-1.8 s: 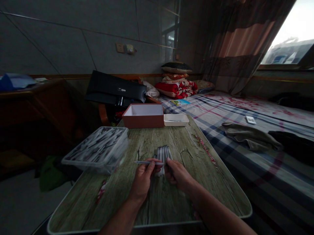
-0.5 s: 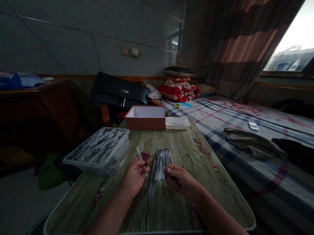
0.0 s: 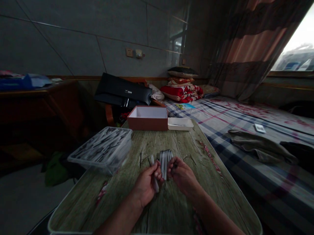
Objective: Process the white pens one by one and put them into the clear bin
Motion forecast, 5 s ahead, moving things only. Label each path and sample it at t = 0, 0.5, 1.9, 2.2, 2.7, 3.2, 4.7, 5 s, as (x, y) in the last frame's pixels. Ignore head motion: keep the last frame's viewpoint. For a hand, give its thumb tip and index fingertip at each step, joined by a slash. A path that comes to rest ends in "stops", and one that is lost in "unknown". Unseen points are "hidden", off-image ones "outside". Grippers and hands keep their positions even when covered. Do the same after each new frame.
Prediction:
white pen: (155, 174) (161, 179) (96, 129) hidden hidden hidden hidden hidden
white pen: (154, 179) (154, 179) (154, 179) (154, 179) (154, 179) (154, 179) (160, 161) (164, 163)
left hand: (157, 164)/(159, 164) (163, 167)/(165, 166) (98, 134)/(98, 133) (100, 134)/(103, 133) (94, 133)/(99, 130) (142, 159)/(144, 154) (165, 160)/(164, 161) (166, 162)/(169, 167)
right hand: (172, 171)/(173, 164) (166, 171)/(162, 164) (173, 166)/(170, 163) (173, 166)/(170, 163) (174, 166)/(171, 163) (177, 162)/(177, 157) (168, 169)/(164, 172) (168, 173)/(164, 172)

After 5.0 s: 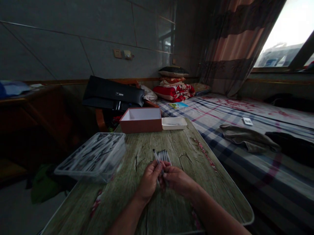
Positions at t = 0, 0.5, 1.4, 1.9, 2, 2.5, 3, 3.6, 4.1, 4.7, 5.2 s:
white pen: (159, 164) (156, 164) (156, 165) (150, 168) (154, 180) (152, 186) (151, 182) (150, 166) (149, 164) stops
left hand: (162, 163)/(165, 168) (161, 164)/(162, 170) (158, 164)/(159, 166) (151, 162)/(153, 164) (157, 168)/(160, 162) (161, 172)/(163, 166) (160, 171)/(163, 170) (155, 164)/(157, 164) (152, 162)/(154, 162) stops
right hand: (164, 174)/(160, 174) (161, 171)/(164, 176) (161, 174)/(161, 180) (167, 163)/(167, 172) (170, 158)/(170, 168) (167, 161)/(170, 173) (168, 161)/(172, 173) (166, 164)/(168, 166) (165, 166)/(165, 164) (166, 161)/(166, 172) (163, 167)/(164, 168)

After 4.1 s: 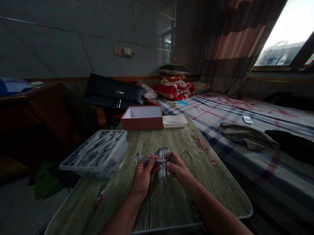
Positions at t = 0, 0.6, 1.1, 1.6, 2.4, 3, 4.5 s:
white pen: (151, 160) (152, 161) (151, 159) (151, 159) (136, 160) (151, 164) (131, 151)
left hand: (155, 159)/(156, 158) (155, 159)/(157, 159) (154, 158)/(156, 159) (154, 157)/(156, 159) (139, 156)/(139, 153) (152, 159)/(154, 160) (138, 154)/(140, 151)
right hand: (167, 162)/(167, 160) (167, 157)/(168, 168) (164, 163)/(165, 164) (166, 160)/(166, 163) (167, 188)/(168, 188) (164, 164)/(164, 171) (170, 163)/(165, 159)

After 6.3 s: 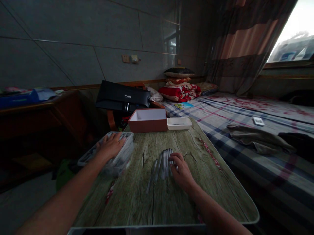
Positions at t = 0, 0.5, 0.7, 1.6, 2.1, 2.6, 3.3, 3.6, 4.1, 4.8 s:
white pen: (151, 176) (151, 176) (151, 176) (151, 176) (151, 169) (163, 159) (158, 153) stops
left hand: (124, 137)/(121, 132) (127, 139)/(121, 134) (127, 137)/(120, 133) (152, 167)/(154, 164) (153, 172)/(155, 162) unknown
right hand: (174, 167)/(168, 162) (174, 167)/(168, 162) (174, 167)/(168, 162) (174, 167)/(168, 163) (169, 170)/(165, 166) (167, 171)/(163, 169) (168, 166)/(171, 170) (168, 165)/(170, 169) (168, 165)/(171, 171) (168, 167)/(169, 174)

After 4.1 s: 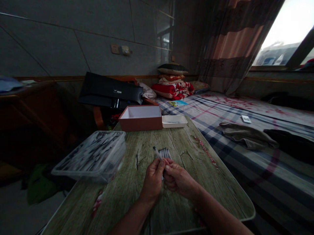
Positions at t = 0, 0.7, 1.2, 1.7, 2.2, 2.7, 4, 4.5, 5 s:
white pen: (161, 161) (162, 162) (164, 181) (162, 181) (160, 162) (155, 162) (155, 159) (151, 158) (137, 160)
left hand: (165, 160)/(170, 163) (162, 159)/(165, 163) (165, 170)/(166, 160) (165, 170)/(168, 165) (161, 162)/(163, 161) (157, 159)/(159, 160) (155, 159)/(157, 160) (150, 158)/(151, 157) (138, 158)/(138, 155)
right hand: (166, 166)/(169, 173) (166, 169)/(166, 176) (176, 154)/(176, 166) (171, 159)/(175, 169) (171, 157)/(173, 167) (169, 159)/(170, 170) (167, 166)/(169, 165) (164, 170)/(164, 174) (169, 180)/(170, 183)

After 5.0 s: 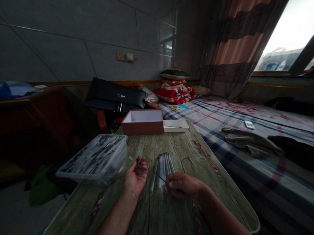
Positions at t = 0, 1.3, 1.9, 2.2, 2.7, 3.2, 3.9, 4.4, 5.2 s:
white pen: (137, 164) (158, 181) (156, 180) (147, 172) (96, 132) hidden hidden hidden hidden
white pen: (154, 176) (154, 176) (154, 176) (154, 176) (154, 176) (154, 176) (154, 176) (154, 176) (155, 169)
left hand: (138, 162)/(139, 159) (159, 170)/(163, 166) (158, 171)/(161, 166) (153, 166)/(153, 160) (97, 137)/(98, 137) (96, 142)/(98, 137) (96, 142)/(102, 135) (161, 187)/(169, 183) (157, 172)/(159, 167)
right hand: (168, 186)/(170, 189) (172, 169)/(166, 161) (174, 164)/(168, 158) (170, 168)/(168, 159) (167, 175)/(164, 165) (166, 177)/(163, 167) (169, 172)/(166, 165) (175, 171)/(170, 164) (169, 167)/(166, 165)

